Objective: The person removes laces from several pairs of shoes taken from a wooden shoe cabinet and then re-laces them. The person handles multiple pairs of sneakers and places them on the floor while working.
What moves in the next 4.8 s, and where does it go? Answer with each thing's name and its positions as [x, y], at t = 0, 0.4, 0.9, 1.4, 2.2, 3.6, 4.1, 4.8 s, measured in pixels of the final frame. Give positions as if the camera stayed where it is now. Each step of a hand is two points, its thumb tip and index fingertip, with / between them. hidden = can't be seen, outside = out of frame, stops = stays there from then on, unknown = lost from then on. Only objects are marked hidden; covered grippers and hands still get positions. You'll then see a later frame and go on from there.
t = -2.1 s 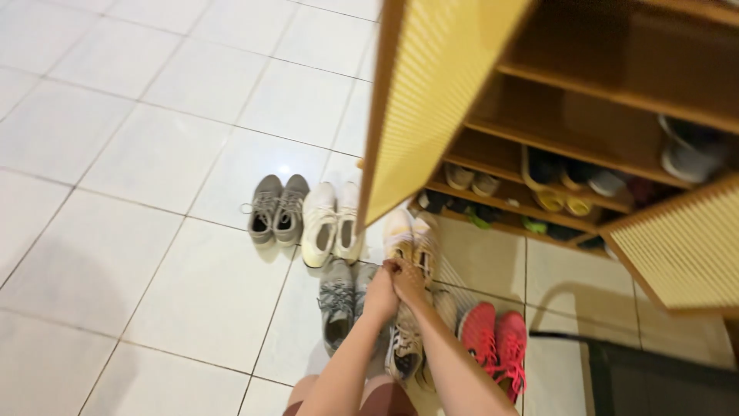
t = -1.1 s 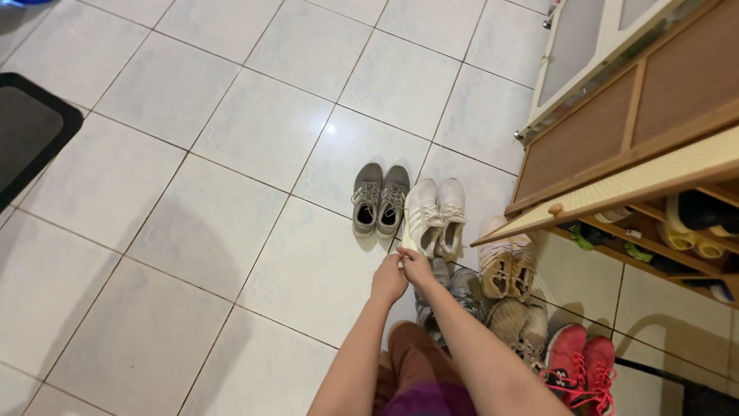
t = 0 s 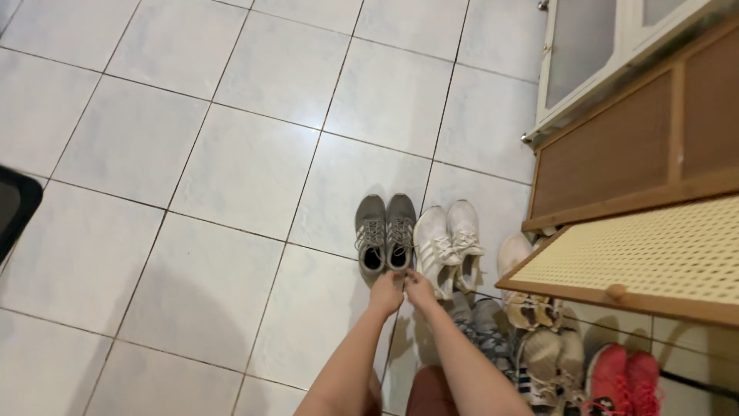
gray sneaker with white stripes: [371, 235] [371, 235] [376, 232] [356, 258] [364, 271] [358, 282] stops
left hand: [397, 288]/[396, 275] [388, 271]/[385, 257] [383, 270]/[382, 260] [369, 294]/[369, 290] [366, 290]/[358, 285] [363, 295]/[358, 294] [348, 300]/[347, 294] [366, 298]/[362, 286]
right hand: [405, 277]/[406, 270] [407, 256]/[406, 251] [381, 255]/[389, 245] [371, 282]/[374, 273] [373, 287]/[374, 285] [387, 276]/[379, 285] [396, 248]/[392, 260] [367, 285]/[365, 286]

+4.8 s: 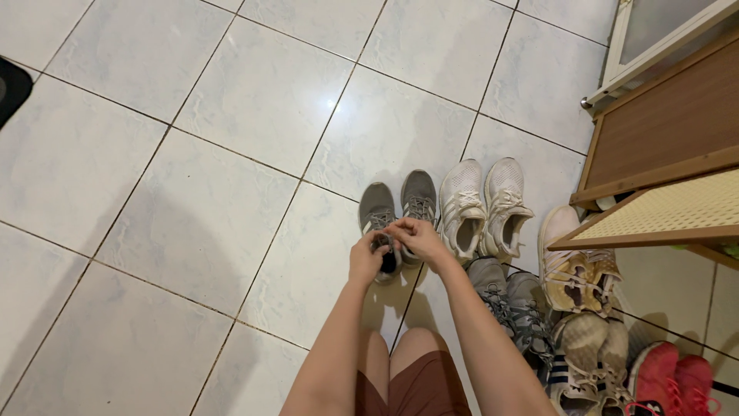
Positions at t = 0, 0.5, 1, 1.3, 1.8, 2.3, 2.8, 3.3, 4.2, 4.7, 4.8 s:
gray sneaker with white stripes: [380, 229] [382, 233] [390, 237] [387, 237] [379, 237] [380, 236] [381, 242] [376, 242] [372, 249] [379, 230] [384, 225]
left hand: [385, 249]/[383, 235] [376, 240]/[381, 234] [376, 224]/[370, 211] [387, 243]/[391, 236] [363, 227]/[366, 219] [362, 241]/[344, 220] [363, 252]/[365, 236] [368, 254]/[372, 242] [371, 256]/[367, 251] [375, 230]/[373, 226] [374, 223]/[372, 223]
right hand: [392, 231]/[388, 233] [395, 250]/[394, 232] [403, 234]/[398, 236] [400, 245]/[398, 234] [441, 220]/[439, 237] [415, 241]/[434, 218] [388, 254]/[394, 234] [383, 254]/[383, 244] [388, 258]/[390, 259] [389, 239]/[395, 240] [391, 234]/[395, 238]

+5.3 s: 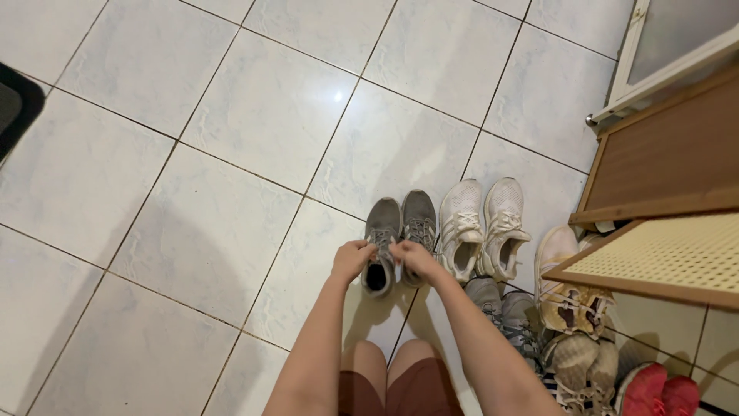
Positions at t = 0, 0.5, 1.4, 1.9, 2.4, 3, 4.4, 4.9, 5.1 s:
gray sneaker with white stripes: [381, 245] [378, 236] [379, 234] [391, 235] [391, 223] [383, 230] [417, 220] [436, 214] [427, 213]
left hand: [371, 248]/[370, 257] [373, 240]/[376, 246] [365, 216]/[363, 221] [366, 253]/[353, 229] [375, 240]/[366, 218] [364, 237]/[370, 213] [406, 229]/[395, 227] [375, 193]/[377, 206] [423, 226]/[418, 207]
right hand: [393, 247]/[394, 255] [389, 240]/[391, 251] [448, 224]/[449, 234] [447, 203]/[461, 224] [481, 206]/[482, 227] [447, 196]/[431, 210] [426, 249]/[447, 207] [447, 243]/[477, 202] [438, 240]/[468, 195]

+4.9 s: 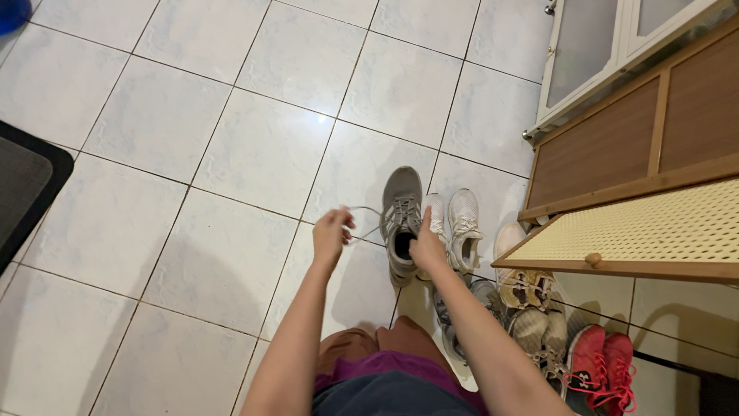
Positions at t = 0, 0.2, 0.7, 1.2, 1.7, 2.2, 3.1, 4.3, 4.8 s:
gray sneaker with white stripes: [402, 221] [395, 221] [390, 221] [406, 224] [395, 226] [390, 227] [385, 241] stops
left hand: [349, 210]/[353, 220] [385, 230]/[380, 216] [386, 225]/[387, 222] [398, 232]/[385, 211] [371, 224]/[369, 212] [375, 226]/[373, 209] [368, 244]/[373, 227] [371, 236]/[376, 222] [374, 242]/[378, 227]
right hand: [416, 244]/[435, 207] [406, 242]/[425, 203] [406, 242]/[423, 211] [417, 246]/[433, 216] [404, 243]/[419, 206] [403, 228]/[401, 223] [399, 226]/[399, 237] [412, 233]/[408, 228] [390, 240]/[389, 233]

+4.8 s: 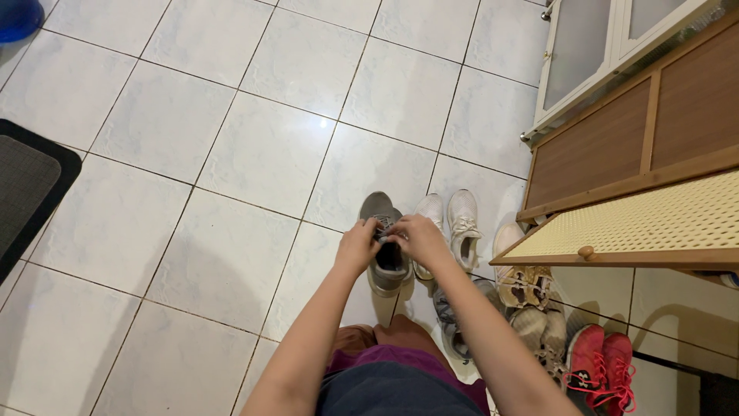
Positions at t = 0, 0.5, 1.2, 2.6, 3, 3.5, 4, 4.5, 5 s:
gray sneaker with white stripes: [385, 239] [387, 237] [386, 220] [393, 226] [405, 226] [392, 224] [387, 233] [386, 229] [393, 231]
left hand: [375, 241]/[379, 226] [374, 238]/[380, 222] [375, 238]/[360, 240] [370, 223]/[372, 221] [348, 236]/[340, 225] [368, 221]/[369, 211] [372, 231]/[372, 220] [368, 232]/[372, 219] [379, 233]/[376, 219]
right hand: [391, 239]/[391, 232] [401, 229]/[406, 225] [415, 238]/[413, 230] [414, 239]/[418, 234] [427, 238]/[431, 234] [415, 244]/[414, 243] [397, 237]/[397, 222] [399, 227]/[402, 223] [402, 229]/[408, 225]

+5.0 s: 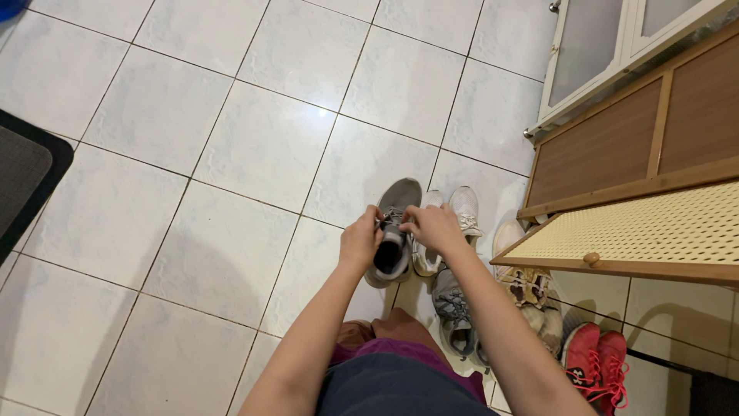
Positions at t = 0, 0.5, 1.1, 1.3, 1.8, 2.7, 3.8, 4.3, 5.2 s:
gray sneaker with white stripes: [394, 229] [388, 230] [384, 233] [386, 235] [386, 239] [368, 236] [392, 226] [386, 233] [389, 233]
left hand: [380, 230]/[377, 216] [375, 233]/[370, 218] [370, 236]/[365, 220] [372, 237]/[368, 220] [370, 241]/[367, 222] [358, 241]/[360, 219] [385, 224]/[385, 223] [401, 222]/[395, 226] [376, 223]/[375, 235]
right hand: [404, 226]/[410, 222] [420, 216]/[424, 216] [441, 213]/[446, 214] [428, 219]/[430, 210] [432, 225]/[427, 223] [429, 216]/[433, 212] [418, 229]/[416, 217] [412, 230]/[410, 220] [415, 235]/[418, 223]

